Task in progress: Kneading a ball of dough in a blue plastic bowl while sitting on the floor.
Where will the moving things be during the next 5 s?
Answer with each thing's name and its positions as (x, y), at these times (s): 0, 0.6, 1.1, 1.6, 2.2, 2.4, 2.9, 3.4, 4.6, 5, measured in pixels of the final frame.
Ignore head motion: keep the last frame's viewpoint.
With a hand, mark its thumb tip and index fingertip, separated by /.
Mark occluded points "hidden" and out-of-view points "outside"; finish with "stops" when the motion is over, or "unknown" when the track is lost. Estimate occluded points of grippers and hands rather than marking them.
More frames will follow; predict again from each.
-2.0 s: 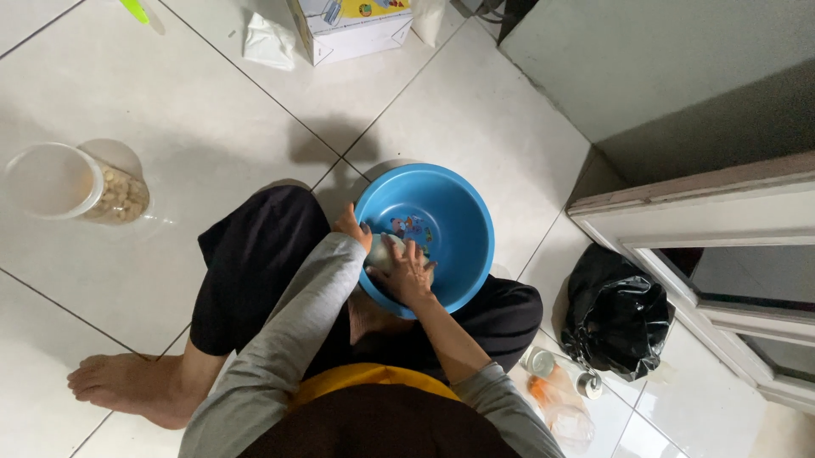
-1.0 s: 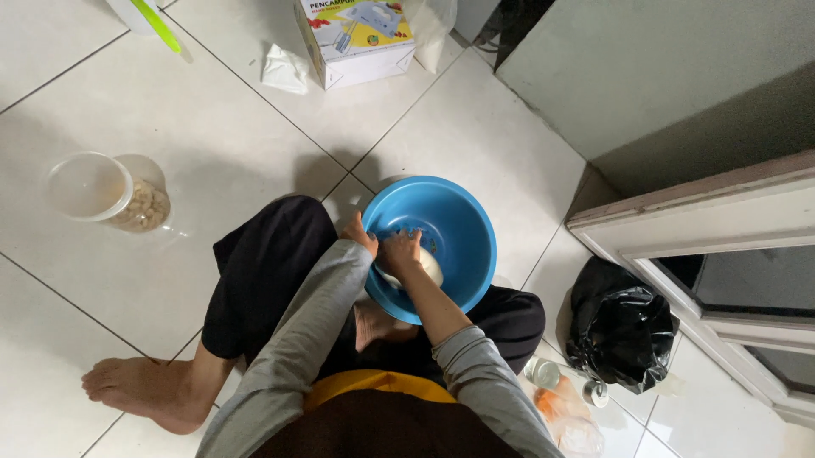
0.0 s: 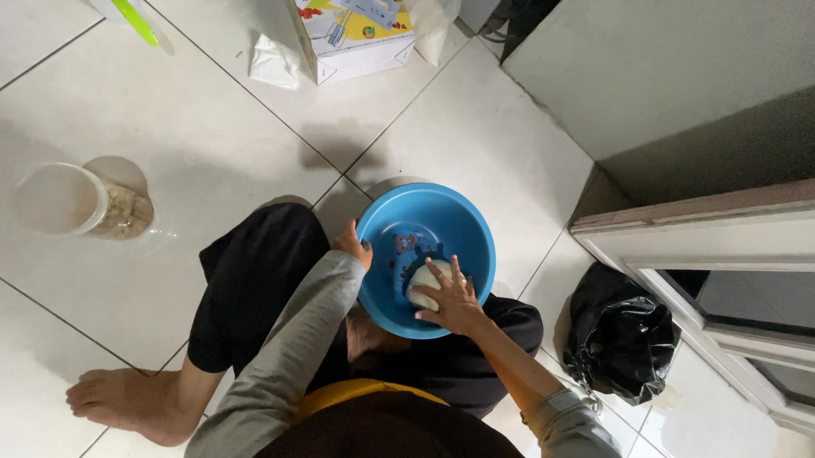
ball of white dough: (430, 284) (416, 265) (420, 275) (431, 298) (413, 272) (411, 265) (405, 265) (410, 283) (422, 265) (400, 288)
right hand: (413, 313)/(413, 288) (390, 269)/(401, 245) (395, 264)/(408, 251) (429, 290)/(442, 280) (393, 284)/(408, 268) (392, 273)/(409, 256) (383, 251)/(393, 240) (388, 306)/(390, 282) (444, 232)/(442, 244) (398, 302)/(413, 272)

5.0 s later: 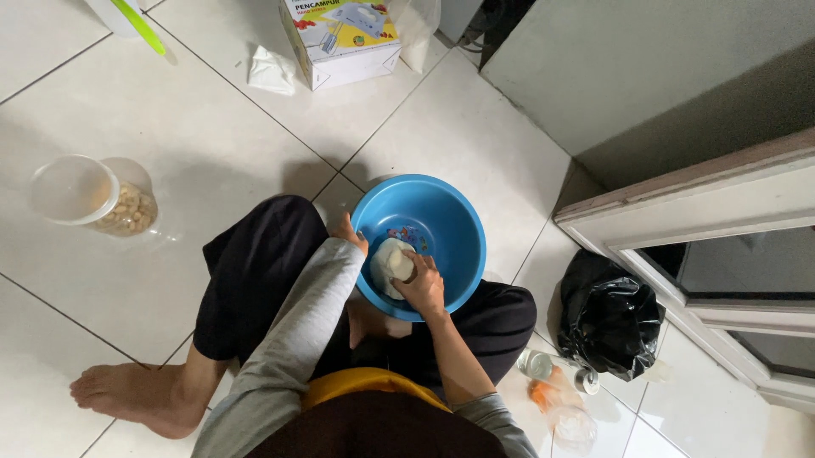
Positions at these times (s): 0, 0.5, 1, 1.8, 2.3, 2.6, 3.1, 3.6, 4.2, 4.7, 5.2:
ball of white dough: (393, 267) (424, 242) (397, 240) (405, 238) (404, 237) (395, 252) (405, 262) (395, 265) (420, 236) (406, 249) (396, 244)
right hand: (393, 281)/(406, 252) (442, 243)/(452, 233) (390, 264)/(386, 242) (387, 243)/(413, 218) (381, 230)/(392, 216) (380, 269)/(372, 253) (401, 243)/(416, 221) (379, 281)/(389, 255) (434, 239)/(450, 224) (413, 234)/(420, 215) (374, 231)/(388, 222)

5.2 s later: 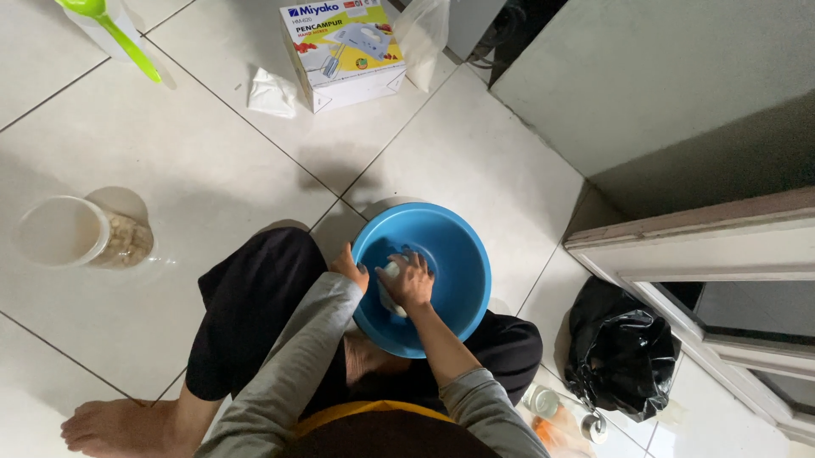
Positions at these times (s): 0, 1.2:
right hand: (376, 270)/(391, 260) (391, 247)/(401, 246)

